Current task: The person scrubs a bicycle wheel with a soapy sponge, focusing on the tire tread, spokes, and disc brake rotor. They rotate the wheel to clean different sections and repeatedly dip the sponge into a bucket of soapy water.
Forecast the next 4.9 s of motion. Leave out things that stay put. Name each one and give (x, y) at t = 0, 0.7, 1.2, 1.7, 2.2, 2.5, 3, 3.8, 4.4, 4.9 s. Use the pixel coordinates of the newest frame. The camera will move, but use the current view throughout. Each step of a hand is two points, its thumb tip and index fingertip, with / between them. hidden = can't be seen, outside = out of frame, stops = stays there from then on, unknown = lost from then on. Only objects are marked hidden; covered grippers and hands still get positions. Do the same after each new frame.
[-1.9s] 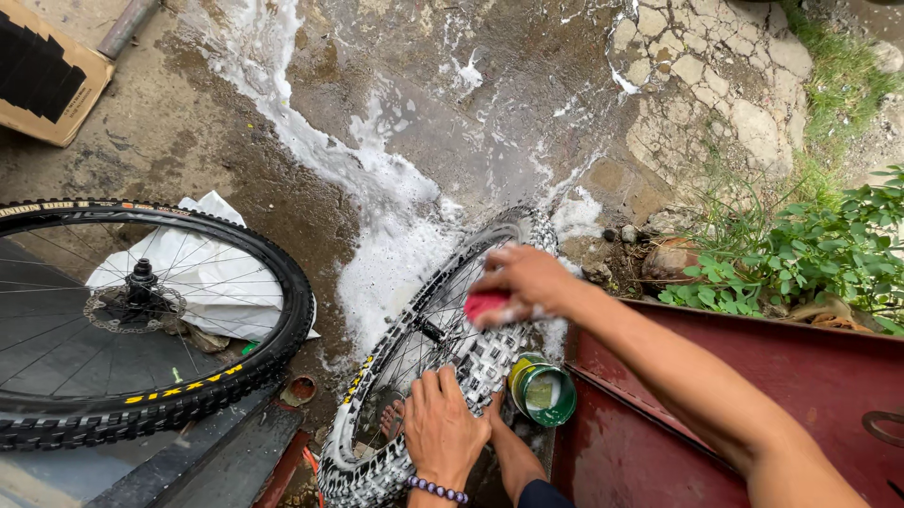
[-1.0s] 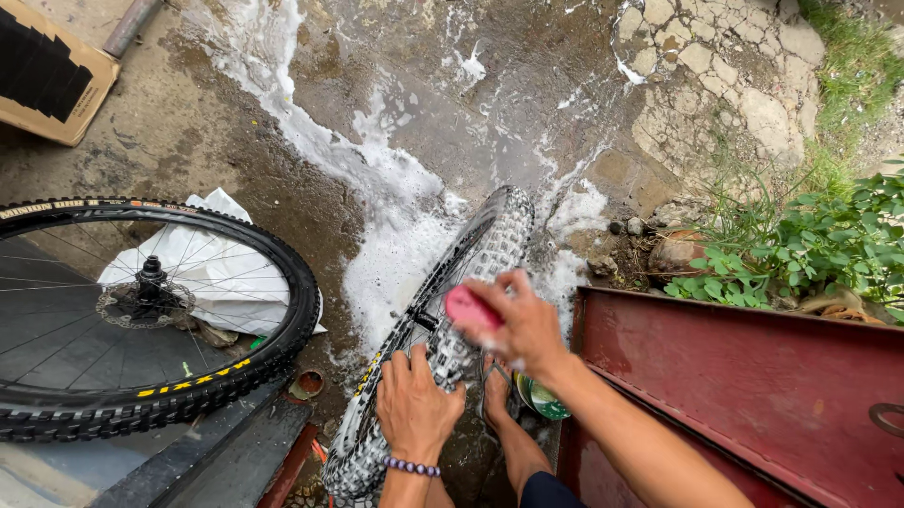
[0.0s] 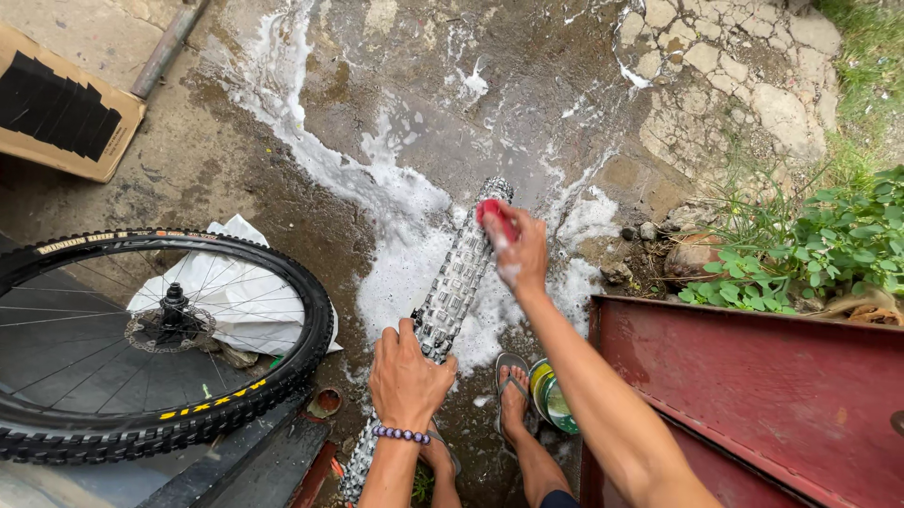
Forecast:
red scrub brush: (496, 220) (464, 324) (493, 245) (490, 260) (465, 315) (472, 291) (494, 274) (475, 316) (489, 297) (503, 284)
soapy bicycle wheel: (435, 325) (436, 326) (440, 334) (432, 347) (426, 356) (427, 361) (443, 372) (452, 354) (449, 336) (464, 308)
left hand: (451, 360)/(410, 326) (459, 354)/(422, 329) (468, 378)/(420, 339) (457, 402)/(423, 362) (470, 357)/(428, 339) (464, 354)/(428, 335) (491, 375)/(446, 354) (506, 376)/(458, 354) (472, 349)/(436, 336) (482, 332)/(441, 295)
right hand: (486, 227)/(496, 218) (460, 330)/(465, 300) (479, 263)/(482, 232) (479, 281)/(487, 256) (462, 307)/(464, 286) (466, 295)/(473, 271) (479, 301)/(480, 280) (474, 333)/(470, 309) (476, 318)/(479, 290) (496, 283)/(507, 261)

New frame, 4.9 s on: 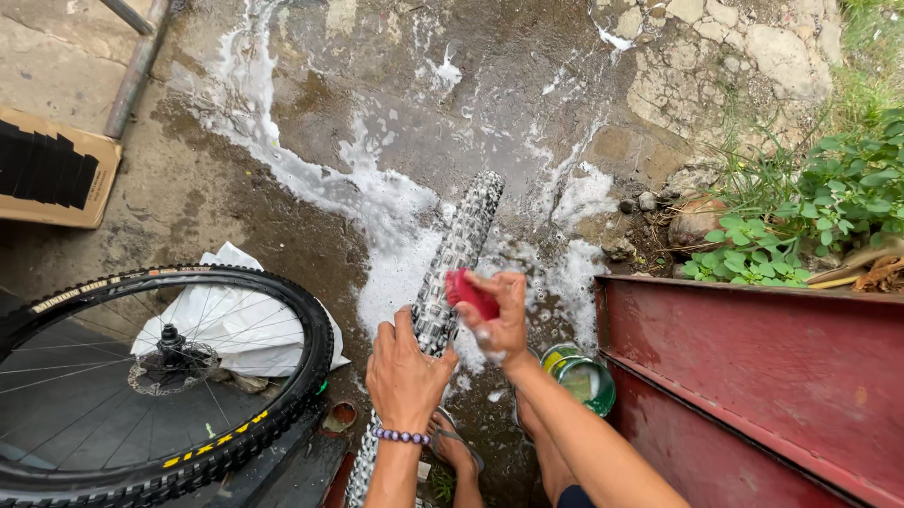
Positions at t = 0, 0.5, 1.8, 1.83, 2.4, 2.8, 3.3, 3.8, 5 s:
red scrub brush: (470, 294) (499, 199) (468, 311) (468, 307) (500, 217) (453, 353) (465, 278) (446, 335) (486, 227)
soapy bicycle wheel: (431, 325) (439, 325) (428, 324) (427, 324) (438, 325) (430, 379) (428, 381) (425, 364) (439, 344)
left hand: (451, 347)/(405, 313) (460, 347)/(413, 310) (447, 324)/(411, 288) (448, 324)/(411, 290) (426, 434)/(376, 391) (456, 423)/(414, 373) (463, 416)/(418, 390) (452, 398)/(407, 371) (456, 373)/(412, 350)
right hand: (462, 294)/(473, 267) (502, 217)/(508, 204) (463, 332)/(468, 301) (468, 333)/(473, 302) (491, 234)/(488, 200) (448, 353)/(441, 310) (443, 319)/(447, 285) (444, 331)/(439, 292) (482, 242)/(488, 228)

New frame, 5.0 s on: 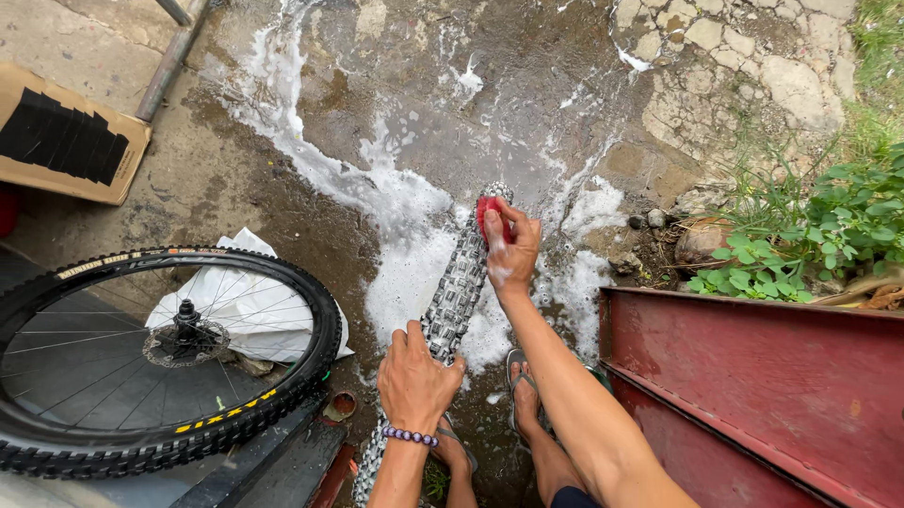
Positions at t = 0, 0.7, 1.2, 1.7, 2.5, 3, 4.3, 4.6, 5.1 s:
red scrub brush: (492, 220) (472, 295) (453, 277) (463, 222) (499, 223) (478, 269) (498, 213) (475, 238) (440, 273)
soapy bicycle wheel: (441, 327) (421, 315) (427, 308) (439, 326) (437, 345) (432, 323) (443, 299) (434, 294) (432, 296)
left hand: (455, 355)/(415, 331) (445, 329)/(403, 307) (443, 301)/(411, 292) (459, 358)/(408, 308) (446, 401)/(408, 366) (450, 366)/(411, 338) (460, 325)/(423, 296) (453, 313)/(415, 283) (449, 286)/(419, 274)
right hand: (487, 235)/(494, 222) (456, 296)/(467, 270) (444, 303)/(457, 273) (459, 244)/(462, 204) (483, 242)/(489, 219) (471, 281)/(483, 258) (502, 235)/(505, 218) (476, 258)/(482, 237) (445, 292)/(447, 269)

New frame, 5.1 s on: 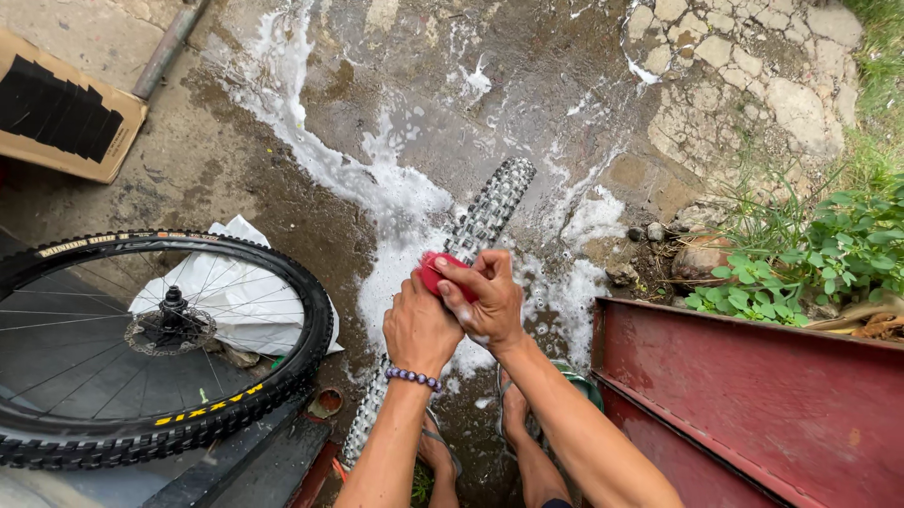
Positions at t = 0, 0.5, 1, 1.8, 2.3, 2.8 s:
red scrub brush: (445, 277) (512, 263) (514, 261) (544, 272) (475, 347) (479, 294)
soapy bicycle wheel: (435, 299) (426, 289) (473, 309) (450, 367) (449, 358) (441, 342)
left hand: (453, 290)/(423, 277) (450, 299)/(406, 276) (482, 350)/(442, 324) (481, 437)/(439, 401) (475, 429)/(427, 397) (459, 380)/(406, 363)
right hand: (449, 297)/(453, 273) (499, 284)/(510, 239) (499, 285)/(487, 256) (518, 309)/(516, 280) (488, 354)/(480, 319) (482, 300)/(479, 266)

